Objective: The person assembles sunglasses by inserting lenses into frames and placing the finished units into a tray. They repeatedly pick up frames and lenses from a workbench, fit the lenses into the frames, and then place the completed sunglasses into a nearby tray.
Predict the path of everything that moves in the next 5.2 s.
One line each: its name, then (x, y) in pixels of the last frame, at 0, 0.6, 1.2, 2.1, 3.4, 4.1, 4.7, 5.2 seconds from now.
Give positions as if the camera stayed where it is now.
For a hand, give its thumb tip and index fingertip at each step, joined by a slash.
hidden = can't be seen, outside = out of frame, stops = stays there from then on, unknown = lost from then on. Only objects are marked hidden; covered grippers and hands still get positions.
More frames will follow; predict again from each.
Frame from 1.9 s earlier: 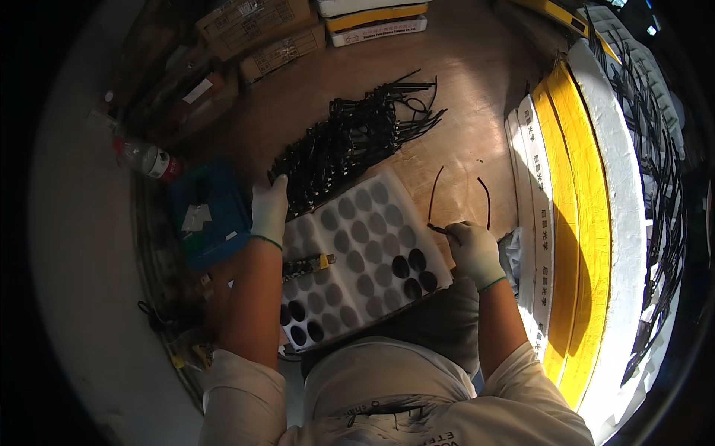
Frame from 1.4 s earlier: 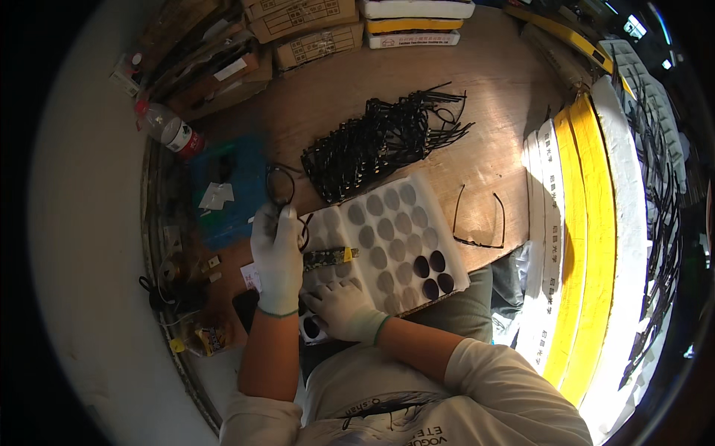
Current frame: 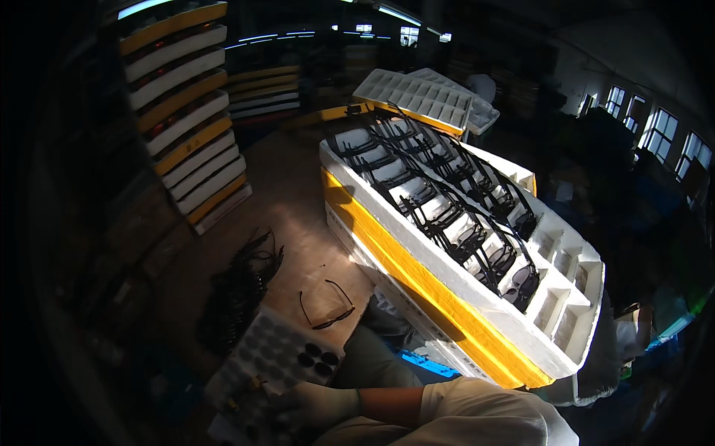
black sunglasses frame: (274, 415) (276, 416) (290, 408) (316, 348) (295, 410) (301, 376) (334, 320) (335, 321)
black sunglasses frame: hidden hidden hidden hidden hidden hidden (202, 358) outside
left hand: (288, 436)/(277, 421) (287, 435)/(279, 420) (297, 413)/(284, 400) (300, 377)/(296, 369) (297, 423)/(301, 420) (281, 377)/(273, 371) (196, 351)/(198, 352) outside
right hand: (285, 419)/(275, 415) (291, 422)/(286, 420) (304, 412)/(295, 405) (321, 381)/(306, 349) (313, 419)/(304, 412) (323, 378)/(308, 369) (335, 330)/(324, 315) (267, 438)/(259, 428)

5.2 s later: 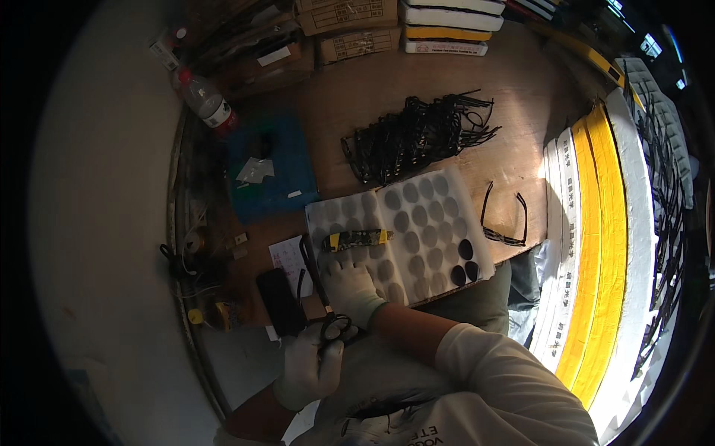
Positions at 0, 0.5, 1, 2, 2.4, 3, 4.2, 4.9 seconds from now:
black sunglasses frame: (330, 329) (360, 312) (397, 300) (448, 311) (530, 244) (448, 284) (425, 315) (495, 239)
dark oval lens: (353, 304) (380, 329) hidden hidden hidden hidden hidden hidden
dark oval lens: (466, 250) (466, 250) (466, 250) (466, 250) (452, 248) hidden hidden hidden
left hand: (335, 338)/(336, 325) (359, 327)/(356, 314) (391, 328)/(391, 322) (438, 317)/(439, 295) (458, 254)/(451, 233) (443, 285)/(443, 276) (424, 321)/(427, 307) (420, 322)/(421, 292)
right hand: (332, 294)/(331, 277) (386, 329)/(383, 313) (402, 308)/(394, 303) (467, 316)/(471, 292) (530, 284)/(530, 263) (452, 308)/(449, 278) (443, 332)/(440, 320) (483, 246)/(491, 233)

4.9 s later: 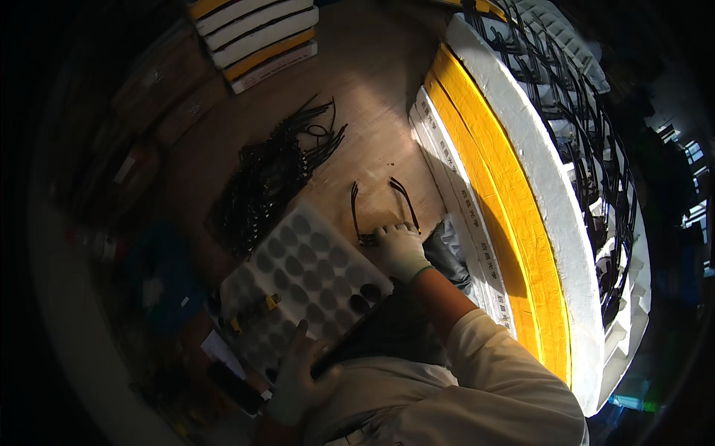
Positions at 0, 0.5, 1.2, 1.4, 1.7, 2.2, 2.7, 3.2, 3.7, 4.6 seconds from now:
black sunglasses: (385, 229) (492, 359) (622, 256) (619, 250) (618, 241) (631, 267) hidden hidden hidden hidden
black sunglasses frame: (387, 234) (482, 369) (621, 259) (618, 254) (617, 245) (630, 270) hidden hidden hidden hidden
black sunglasses frame: (387, 240) (468, 376) (622, 265) (618, 259) (618, 250) (630, 275) hidden hidden hidden hidden
black sunglasses frame: hidden hidden hidden hidden hidden hidden hidden hidden (212, 260) (246, 317)
left hand: (335, 369)/(322, 342) (367, 368)/(365, 341) (447, 383)/(457, 360) (463, 381)/(469, 356) (460, 382)/(465, 359) (437, 380)/(440, 357) (378, 387)/(373, 371) (310, 428)/(299, 416) (203, 260)/(202, 250) (218, 294)/(208, 277)
right hand: (377, 253)/(380, 235) (503, 380)/(500, 364) (626, 276)/(624, 261) (625, 272)/(619, 260) (625, 265)/(618, 256) (641, 287)/(642, 261) (430, 397)/(424, 362) (301, 372)/(294, 354) (287, 370)/(282, 360) (312, 352)/(301, 338)

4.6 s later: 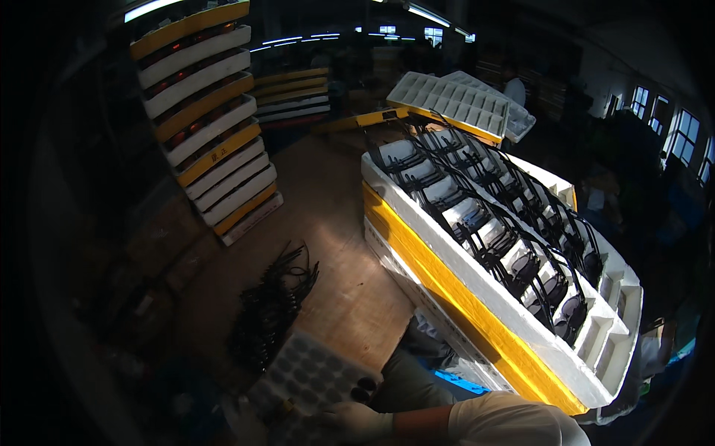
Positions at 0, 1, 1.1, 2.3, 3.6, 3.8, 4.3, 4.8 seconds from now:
black sunglasses frame: (268, 417) outside outside (364, 435) (396, 380) (377, 417) outside outside
dark oval lens: (360, 393) (360, 393) (360, 393) (360, 393) (359, 398) (342, 434) outside hidden
left hand: (243, 399)/(232, 388) outside outside outside (366, 401)/(360, 399) (360, 433)/(353, 425) outside outside
right hand: (327, 434)/(315, 425) outside outside outside/(378, 445) (401, 400)/(379, 373) (383, 420)/(362, 399) outside outside

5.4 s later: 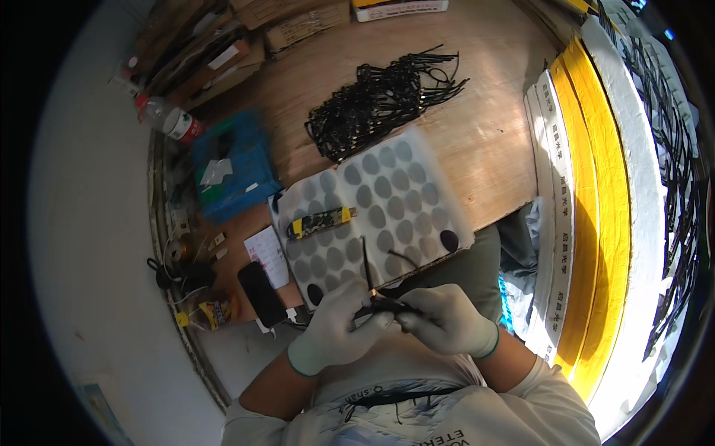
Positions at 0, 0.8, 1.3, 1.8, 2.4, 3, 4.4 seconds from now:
black sunglasses frame: (385, 306) (486, 184) stops
black sunglasses frame: hidden (302, 144) (236, 279) (345, 320) (345, 326) (345, 320) (381, 300)
dark oval lens: (315, 294) (315, 294) (313, 295) (353, 325) hidden hidden hidden
dark oval lens: (449, 240) (449, 240) (449, 240) (449, 240) (449, 240) (449, 240) (347, 303)
left hand: (385, 319)/(379, 311) (302, 138)/(300, 136) (244, 298)/(243, 282) (349, 334)/(355, 321) (349, 339)/(350, 326) (347, 333)/(347, 320) (371, 312)/(371, 297)
right hand: (403, 323)/(398, 311) (412, 225)/(410, 211) (320, 301)/(313, 291) (366, 330)/(366, 316) (359, 324)/(373, 322) (362, 329)/(371, 317) (386, 318)/(380, 293)

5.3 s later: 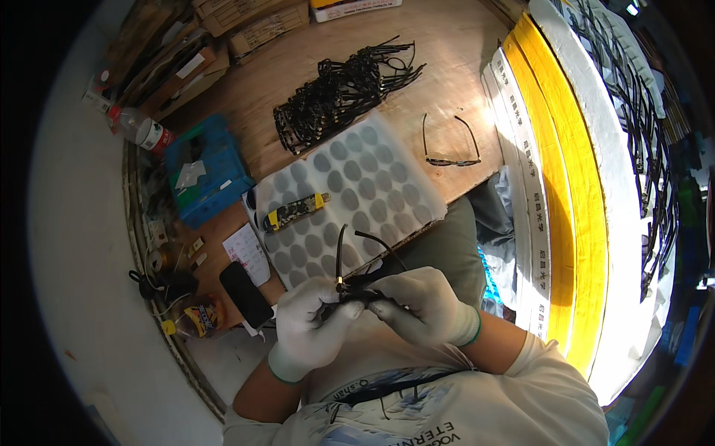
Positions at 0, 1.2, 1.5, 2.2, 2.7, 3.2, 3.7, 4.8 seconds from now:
black sunglasses frame: (357, 295) (461, 173) (454, 168) stops
yellow and black utility knife: (295, 211) (297, 215) (302, 212) (273, 247) (316, 275) (319, 271) (321, 274) (321, 267)
translucent white cover sheet: (338, 203) (338, 203) (338, 203) (337, 207) (334, 199) (378, 148) (374, 302) hidden
left hand: (357, 303)/(350, 303) (295, 230)/(286, 210) (292, 230)/(289, 212) (277, 266)/(263, 250) (314, 291)/(306, 275) (321, 283)/(306, 257) (384, 319)/(389, 297) (349, 288)/(350, 276)
right hand: (376, 309)/(374, 298) (460, 182)/(456, 163) (458, 177)/(453, 153) (344, 246)/(357, 237) (348, 226)/(355, 222) (424, 158)/(418, 153) (382, 307)/(402, 238) (489, 166)/(494, 176)

